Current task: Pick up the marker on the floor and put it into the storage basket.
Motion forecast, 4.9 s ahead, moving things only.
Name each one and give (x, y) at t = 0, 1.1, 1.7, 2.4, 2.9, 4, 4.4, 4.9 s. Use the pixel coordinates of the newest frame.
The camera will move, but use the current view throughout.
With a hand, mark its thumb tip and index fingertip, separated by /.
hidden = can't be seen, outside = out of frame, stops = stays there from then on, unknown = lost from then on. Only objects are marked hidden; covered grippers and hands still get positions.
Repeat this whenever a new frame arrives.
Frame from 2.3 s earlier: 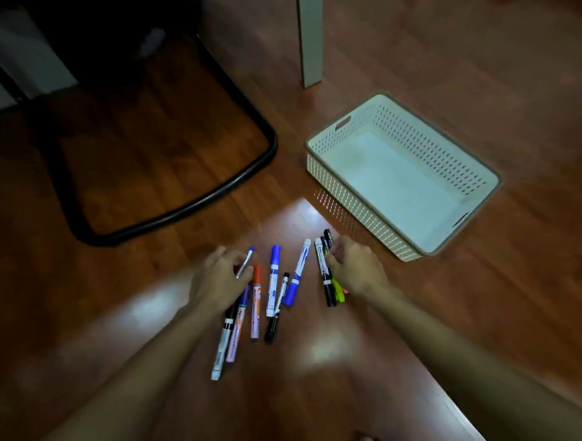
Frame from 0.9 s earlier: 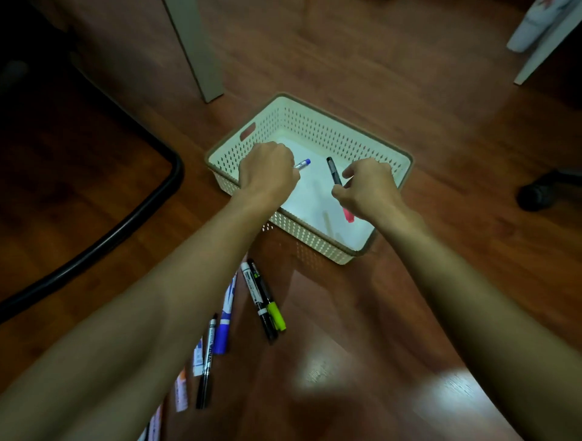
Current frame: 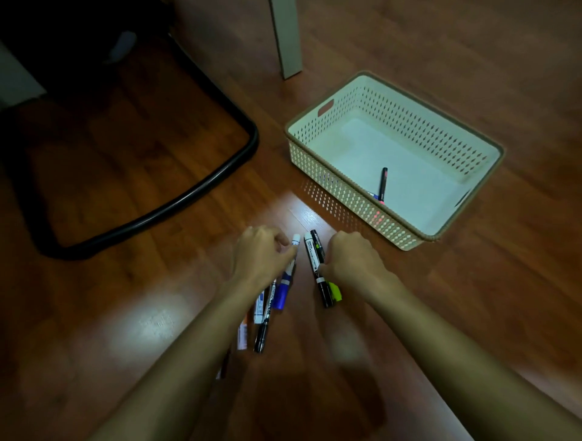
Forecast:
white marker with blue cap: (287, 272) (375, 153) (383, 180) stops
black highlighter with yellow cap: (326, 266) (415, 175) (406, 185) (395, 195) stops
thick marker with blue cap: (261, 296) (261, 296) (261, 296) (327, 233) (381, 144) (368, 175) stops
white marker with black cap: (318, 271) (318, 271) (318, 271) (386, 240) (427, 156) (403, 200) stops
orange marker with red cap: (243, 329) (243, 329) (243, 329) (243, 329) (243, 329) (243, 329) (235, 303) (360, 162)
thin marker with black cap: (266, 316) (266, 316) (266, 316) (266, 316) (266, 316) (266, 312) (282, 285) (415, 169)
left hand: (297, 245)/(287, 245) (390, 146)/(373, 139) (350, 153)/(340, 163) (333, 215)/(320, 213) (390, 128)/(374, 130) (255, 248)/(237, 261) (249, 268)/(236, 278) (376, 132)/(357, 139)
right hand: (321, 266)/(332, 258) (412, 175)/(423, 189) (376, 173)/(383, 184) (370, 233)/(390, 230) (422, 157)/(432, 163) (263, 287)/(281, 291) (271, 277)/(288, 272) (421, 163)/(425, 175)

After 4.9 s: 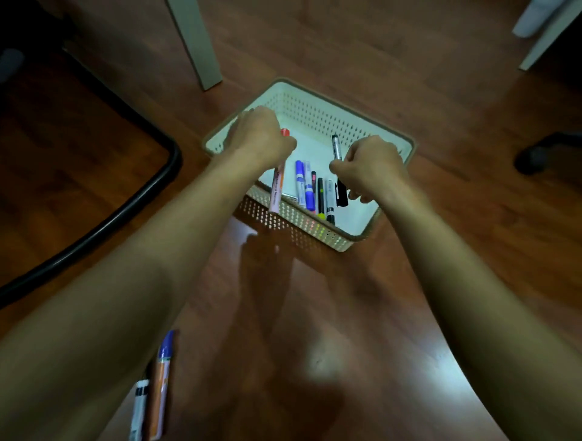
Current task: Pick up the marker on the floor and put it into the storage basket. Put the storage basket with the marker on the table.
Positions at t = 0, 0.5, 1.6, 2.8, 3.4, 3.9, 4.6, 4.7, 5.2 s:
orange marker with red cap: (279, 171) (303, 180) stops
thin marker with black cap: (338, 170) (359, 204) stops
white marker with black cap: (139, 405) (139, 405) (146, 410) (307, 187) stops
orange marker with blue cap: (161, 386) (161, 386) (191, 345) (344, 186) stops
white perforated storage basket: (310, 165) (310, 165) (310, 165) (310, 165) (314, 163) (320, 154) hidden hidden hidden
left hand: (291, 138)/(274, 147) (308, 139)/(285, 138) (147, 361)/(128, 375) (304, 130)/(289, 134) (270, 129)/(247, 117) (231, 135)/(228, 131) unknown
right hand: (338, 164)/(345, 176) (332, 169)/(342, 187) (165, 329)/(186, 310) (343, 156)/(356, 172) (373, 179)/(407, 172) (402, 149)/(404, 158) unknown

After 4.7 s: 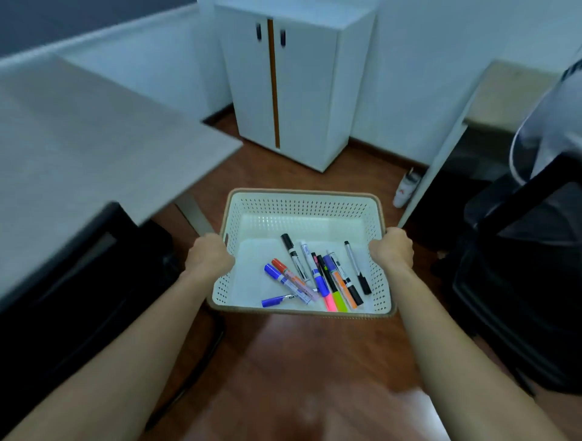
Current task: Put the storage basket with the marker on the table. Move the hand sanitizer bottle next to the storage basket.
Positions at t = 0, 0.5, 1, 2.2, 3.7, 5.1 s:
white perforated storage basket: (303, 253) outside outside (23, 191) outside outside
left hand: (221, 253)/(216, 247) (31, 11)/(31, 16) outside outside outside outside
right hand: (378, 239)/(376, 237) outside outside (82, 142)/(69, 128) (38, 109)/(32, 93) outside

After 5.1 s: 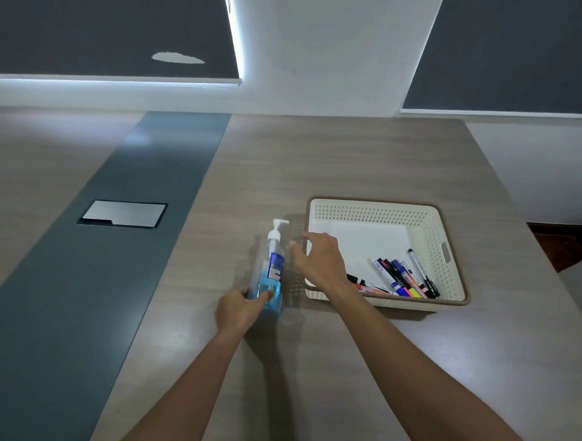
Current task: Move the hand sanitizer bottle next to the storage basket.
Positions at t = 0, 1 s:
blue hand sanitizer pump bottle: (270, 271) (275, 251)
left hand: (271, 291)/(256, 297) (286, 273)/(262, 262)
right hand: (292, 242)/(302, 236) (270, 256)/(283, 229)

